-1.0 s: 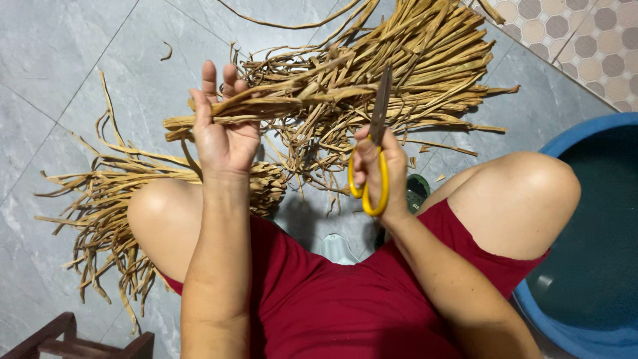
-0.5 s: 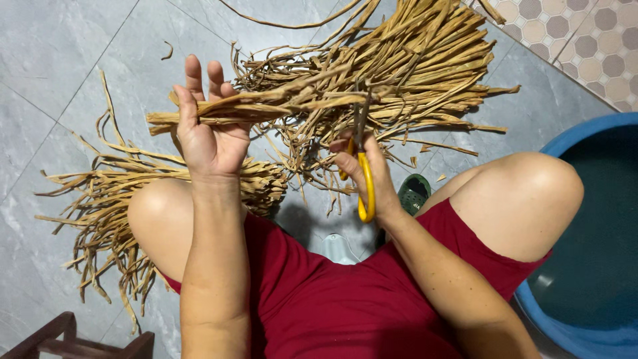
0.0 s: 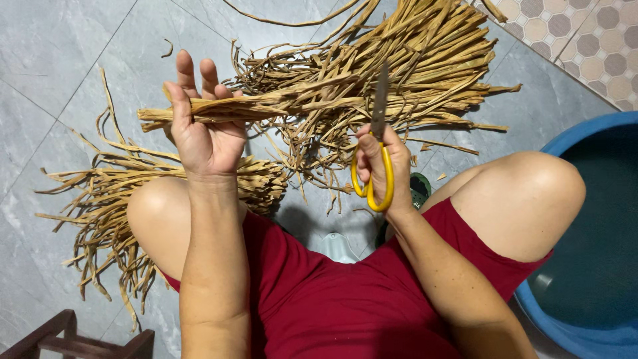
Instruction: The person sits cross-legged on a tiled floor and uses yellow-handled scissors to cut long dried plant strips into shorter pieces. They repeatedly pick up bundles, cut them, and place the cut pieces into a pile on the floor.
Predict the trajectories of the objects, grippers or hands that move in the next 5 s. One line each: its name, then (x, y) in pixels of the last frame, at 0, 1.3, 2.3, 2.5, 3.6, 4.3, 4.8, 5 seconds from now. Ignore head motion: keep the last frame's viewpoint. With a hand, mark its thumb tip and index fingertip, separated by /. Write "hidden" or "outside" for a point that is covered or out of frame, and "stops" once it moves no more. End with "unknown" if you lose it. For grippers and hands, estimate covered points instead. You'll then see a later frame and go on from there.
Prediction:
yellow-handled scissors: (377, 143) (321, 206) (342, 150) (393, 129) (552, 46) (516, 43) (472, 56) (424, 74)
bundle of dried plant strips: (244, 106) (206, 107) (177, 186) (174, 197) hidden hidden hidden hidden
bundle of dried plant strips: hidden hidden hidden hidden (331, 92) (342, 34) (297, 1) (345, 72)
left hand: (163, 85)/(179, 60) (188, 69)/(201, 79) unknown
right hand: (362, 139)/(357, 136) (319, 209)/(318, 194) (328, 160)/(332, 137) (371, 139)/(381, 119) (534, 47)/(534, 40) (497, 39)/(498, 30) (455, 50)/(453, 45) (421, 66)/(406, 73)

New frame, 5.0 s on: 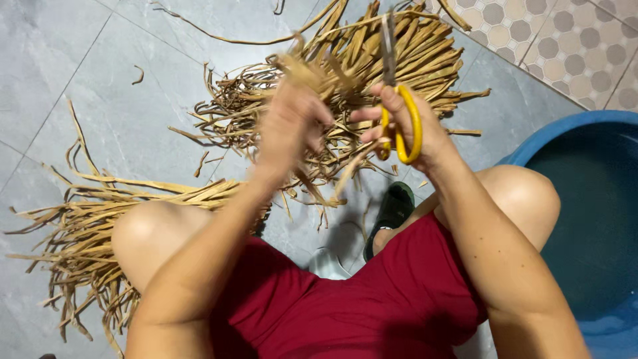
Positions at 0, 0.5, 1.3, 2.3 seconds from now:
yellow-handled scissors: (393, 95) (361, 137) (335, 202) (369, 123)
bundle of dried plant strips: (314, 100) (351, 154) (232, 110) (305, 148)
left hand: (311, 95)/(320, 85) (367, 196)/(374, 183) (195, 67)/(215, 45) (334, 143)/(336, 134)
right hand: (388, 89)/(376, 93) (342, 152)/(344, 119) (337, 211)/(325, 192) (342, 132)/(356, 96)

